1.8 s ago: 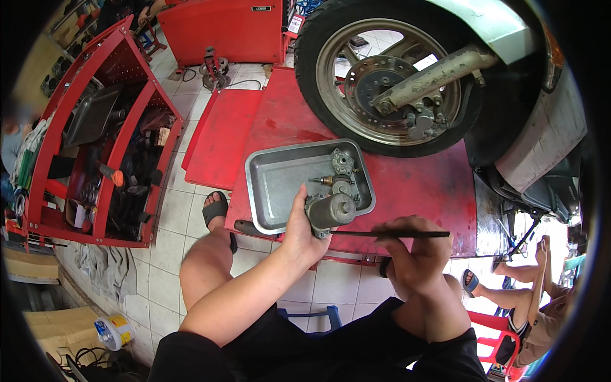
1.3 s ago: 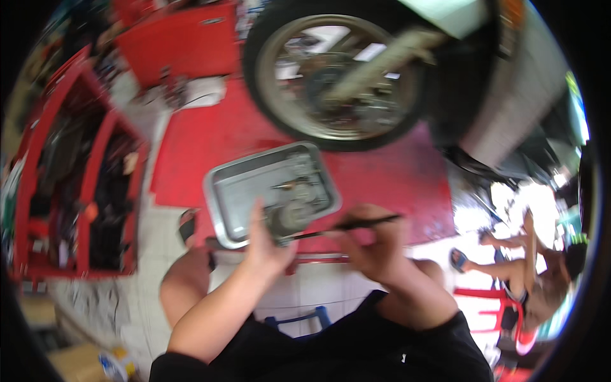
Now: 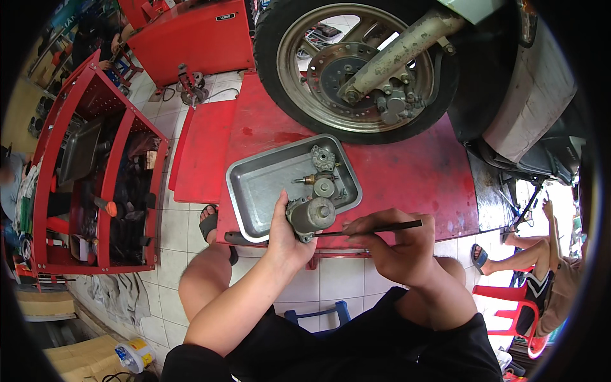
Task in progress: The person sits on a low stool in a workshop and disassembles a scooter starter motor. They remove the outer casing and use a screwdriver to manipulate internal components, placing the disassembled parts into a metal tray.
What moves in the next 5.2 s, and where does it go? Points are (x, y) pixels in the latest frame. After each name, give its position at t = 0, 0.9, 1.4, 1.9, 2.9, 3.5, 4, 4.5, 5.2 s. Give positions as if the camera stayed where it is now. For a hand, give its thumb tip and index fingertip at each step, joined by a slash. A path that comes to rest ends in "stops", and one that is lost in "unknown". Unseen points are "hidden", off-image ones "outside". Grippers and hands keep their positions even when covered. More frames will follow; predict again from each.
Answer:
grey metal starter motor: (311, 216) (314, 219) (314, 219) (313, 219) (313, 219) (316, 212) (267, 203) (258, 197) (264, 193)
black T-handle screwdriver: (372, 229) (373, 235) (374, 234) (374, 234) (374, 250) (360, 236) hidden hidden (360, 251)
right hand: (355, 236)/(359, 226) (359, 239)/(358, 233) (353, 239)/(356, 230) (354, 240)/(357, 231) (357, 256)/(357, 249) (345, 247)/(345, 227) (333, 245)/(335, 230) (329, 246)/(330, 235) (369, 257)/(368, 254)

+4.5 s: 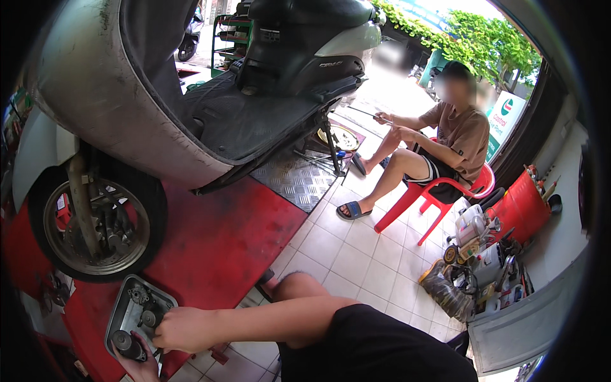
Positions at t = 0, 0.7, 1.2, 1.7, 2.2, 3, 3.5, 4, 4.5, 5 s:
grey metal starter motor: (128, 346) (116, 346) (134, 345) (140, 351) (143, 352) (144, 358) stops
black T-handle screwdriver: hidden (201, 334) (201, 331) (207, 325) (205, 326) (198, 317) (195, 319) (183, 305) (156, 302) (160, 295)
cylindrical metal motor casing: (148, 318) (148, 318) (148, 318) (148, 318) (148, 318) (148, 318) (150, 316) (129, 330) (112, 364) (83, 373)
motor armature with shaft: (144, 307) (144, 307) (144, 307) (144, 307) (144, 307) (144, 307) (144, 307) (144, 307) (142, 324) (143, 320)
left hand: (112, 337)/(120, 329) (85, 329)/(96, 328) (139, 329)/(120, 327) (148, 340)/(128, 334) (139, 336)/(124, 337) (159, 329)/(136, 308) (158, 317)/(151, 312) (144, 337)/(130, 332) (142, 350)/(126, 341) (109, 348)/(93, 340)
right hand: (171, 351)/(166, 343) (210, 333)/(210, 331) (216, 323)/(215, 324) (221, 317)/(219, 318) (221, 318)/(217, 319) (217, 308)/(213, 310) (212, 312)/(209, 313) (202, 302)/(199, 302) (145, 319)/(148, 313) (141, 315)/(140, 312)

